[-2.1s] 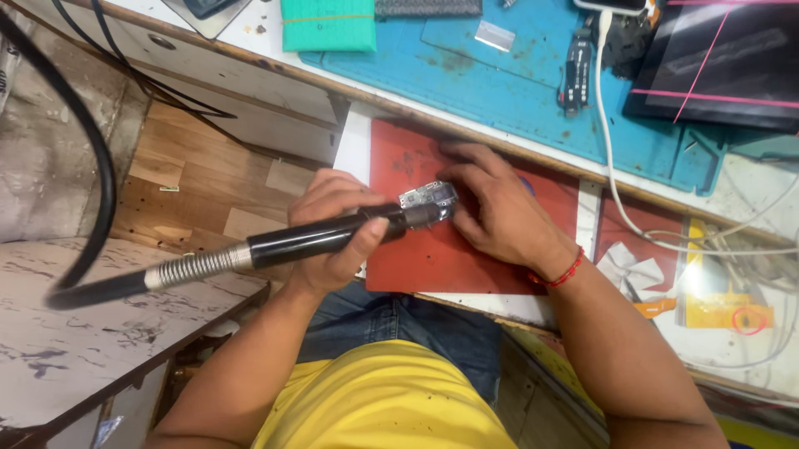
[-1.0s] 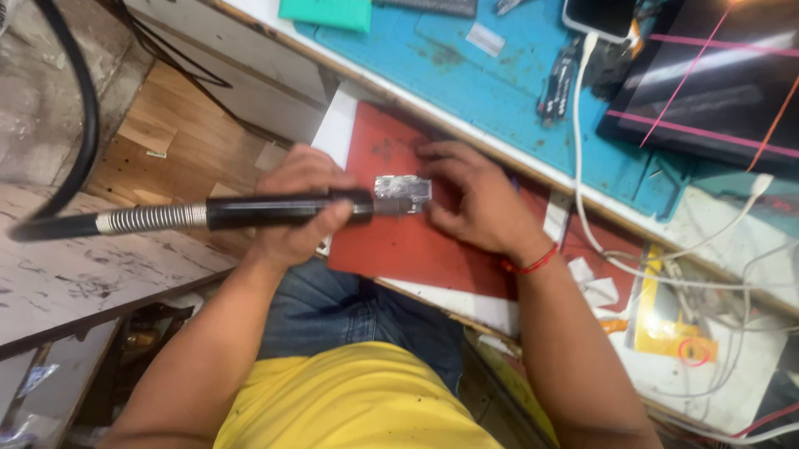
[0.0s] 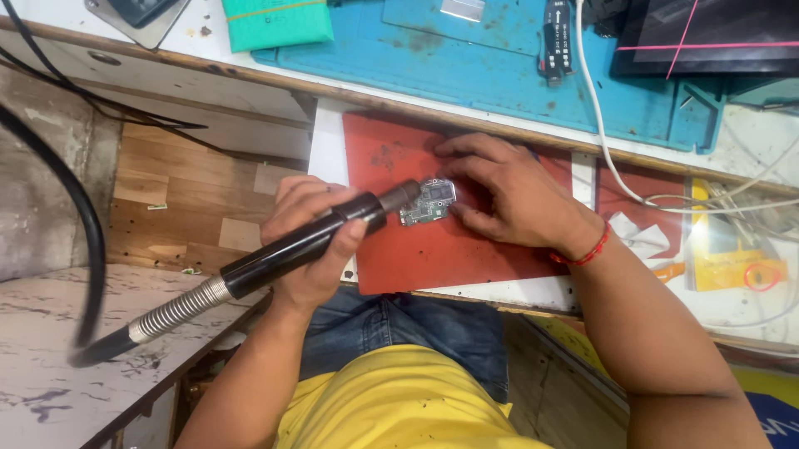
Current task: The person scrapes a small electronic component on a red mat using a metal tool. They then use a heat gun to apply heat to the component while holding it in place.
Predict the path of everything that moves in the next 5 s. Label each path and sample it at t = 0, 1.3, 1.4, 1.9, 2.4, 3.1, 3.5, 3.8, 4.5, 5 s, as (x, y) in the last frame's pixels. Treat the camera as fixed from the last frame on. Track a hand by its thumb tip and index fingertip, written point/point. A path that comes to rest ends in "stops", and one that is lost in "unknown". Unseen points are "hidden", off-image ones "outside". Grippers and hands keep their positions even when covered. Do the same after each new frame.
black hot air gun with hose: (287, 253) (312, 273) (287, 256) (298, 259) (295, 255) (306, 261) (320, 267) (306, 264) (295, 262) (299, 255)
left hand: (374, 226)/(363, 201) (379, 247)/(367, 213) (371, 236)/(357, 207) (383, 236)/(367, 208) (380, 227)/(365, 199) (382, 241)/(368, 211) (389, 237)/(374, 211) (384, 230)/(369, 204) (377, 241)/(366, 210) (384, 239)/(369, 206)

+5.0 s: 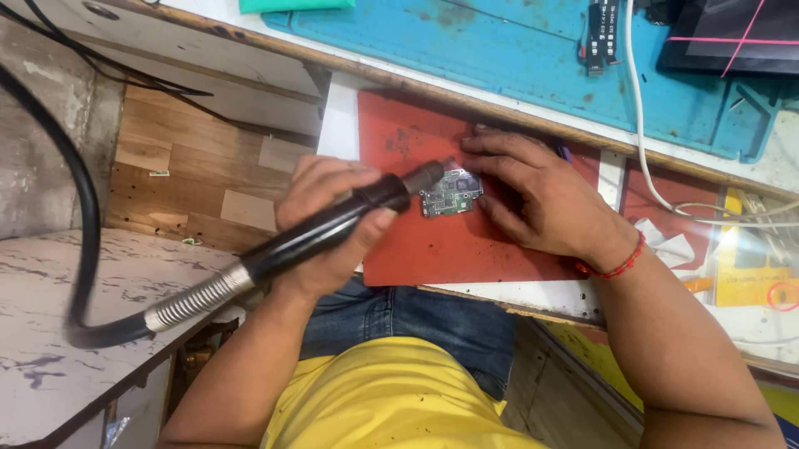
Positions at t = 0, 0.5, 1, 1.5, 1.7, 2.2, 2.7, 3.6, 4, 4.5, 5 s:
black hot air gun with hose: (310, 237) (308, 240) (313, 253) (316, 239) (319, 246) (314, 241) (312, 236) (326, 260) (302, 236) stops
left hand: (401, 226)/(387, 190) (394, 223)/(382, 190) (397, 233)/(384, 199) (395, 224)/(381, 187) (399, 229)/(385, 191) (399, 225)/(383, 185) (393, 224)/(382, 193) (398, 238)/(384, 206) (390, 219)/(377, 188) (391, 213)/(375, 178) (378, 222)/(371, 192)
right hand: (488, 202)/(465, 158) (496, 197)/(476, 154) (490, 195)/(474, 155) (483, 196)/(470, 157) (482, 196)/(470, 157) (486, 194)/(475, 156) (490, 203)/(481, 162) (486, 202)/(474, 164) (486, 196)/(476, 159) stops

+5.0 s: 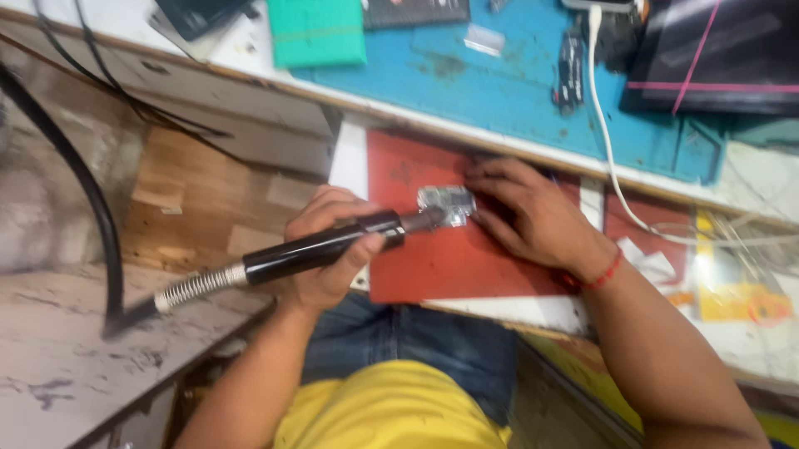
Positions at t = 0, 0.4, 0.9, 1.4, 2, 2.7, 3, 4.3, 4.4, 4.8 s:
black hot air gun with hose: (308, 251) (304, 252) (313, 257) (327, 258) (316, 252) (327, 266) (319, 250) (325, 261) (317, 256) (322, 262)
left hand: (379, 241)/(372, 215) (387, 238)/(375, 216) (394, 240)/(377, 214) (398, 242)/(383, 210) (396, 247)/(383, 220) (387, 249)/(375, 223) (396, 237)/(382, 207) (395, 245)/(383, 218) stops

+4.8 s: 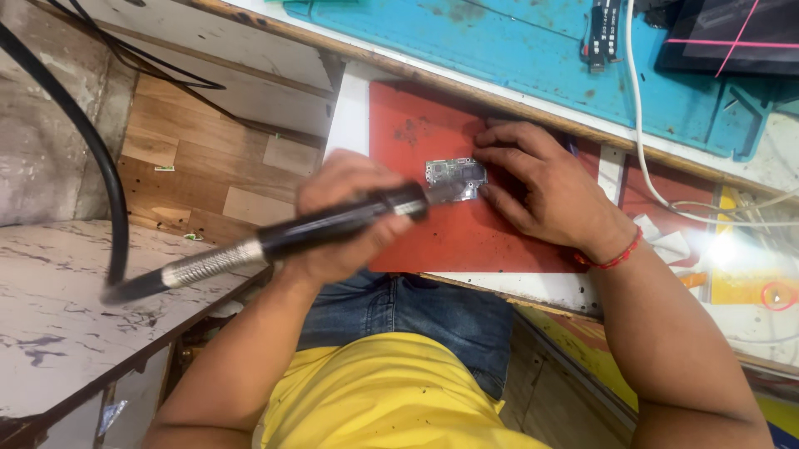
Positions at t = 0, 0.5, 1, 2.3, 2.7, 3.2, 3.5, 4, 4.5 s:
black hot air gun with hose: (327, 224) (329, 230) (329, 223) (336, 229) (297, 207) (318, 212) (321, 211) (332, 219) (305, 213)
left hand: (407, 217)/(395, 187) (405, 215)/(395, 188) (404, 209)/(387, 181) (410, 214)/(399, 182) (371, 187)/(363, 160) (404, 206)/(391, 172) (402, 206)/(389, 174) (407, 215)/(396, 176) (392, 196)/(380, 164)
right hand: (489, 192)/(479, 154) (491, 188)/(479, 154) (489, 191)/(480, 151) (487, 186)/(479, 150) (487, 187)/(479, 154) (486, 187)/(476, 151) (500, 205)/(505, 182) (505, 349)/(504, 333) (519, 184)/(521, 140)

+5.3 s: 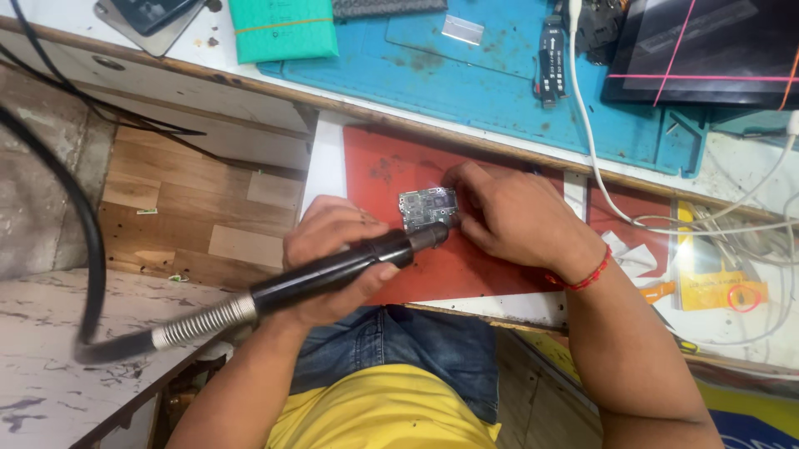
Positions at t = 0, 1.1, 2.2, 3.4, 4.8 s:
black hot air gun with hose: (318, 277) (296, 257) (312, 273) (298, 269) (299, 261)
left hand: (387, 257)/(373, 222) (381, 247)/(368, 219) (386, 252)/(372, 219) (369, 249)/(358, 218) (367, 238)/(350, 205)

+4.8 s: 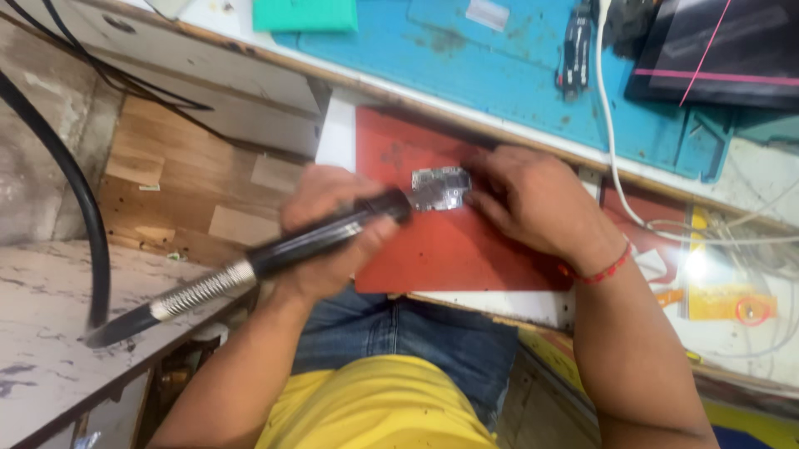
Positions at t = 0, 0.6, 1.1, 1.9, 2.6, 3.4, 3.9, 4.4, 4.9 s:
black hot air gun with hose: (313, 239) (309, 243) (299, 242) (307, 249) (325, 252) (306, 241) (302, 234) (312, 240) (311, 244)
left hand: (384, 220)/(368, 187) (385, 222)/(372, 191) (377, 224)/(364, 192) (382, 227)/(366, 196) (394, 236)/(381, 202) (391, 220)/(372, 190) (378, 214)/(366, 187) (386, 223)/(369, 194) (385, 228)/(372, 200)
right hand: (475, 196)/(470, 165) (476, 196)/(468, 162) (476, 182)/(476, 129) (476, 203)/(466, 164) (477, 201)/(464, 164) (478, 187)/(465, 154) (474, 186)/(466, 151) (470, 195)/(462, 157) (474, 191)/(461, 156)

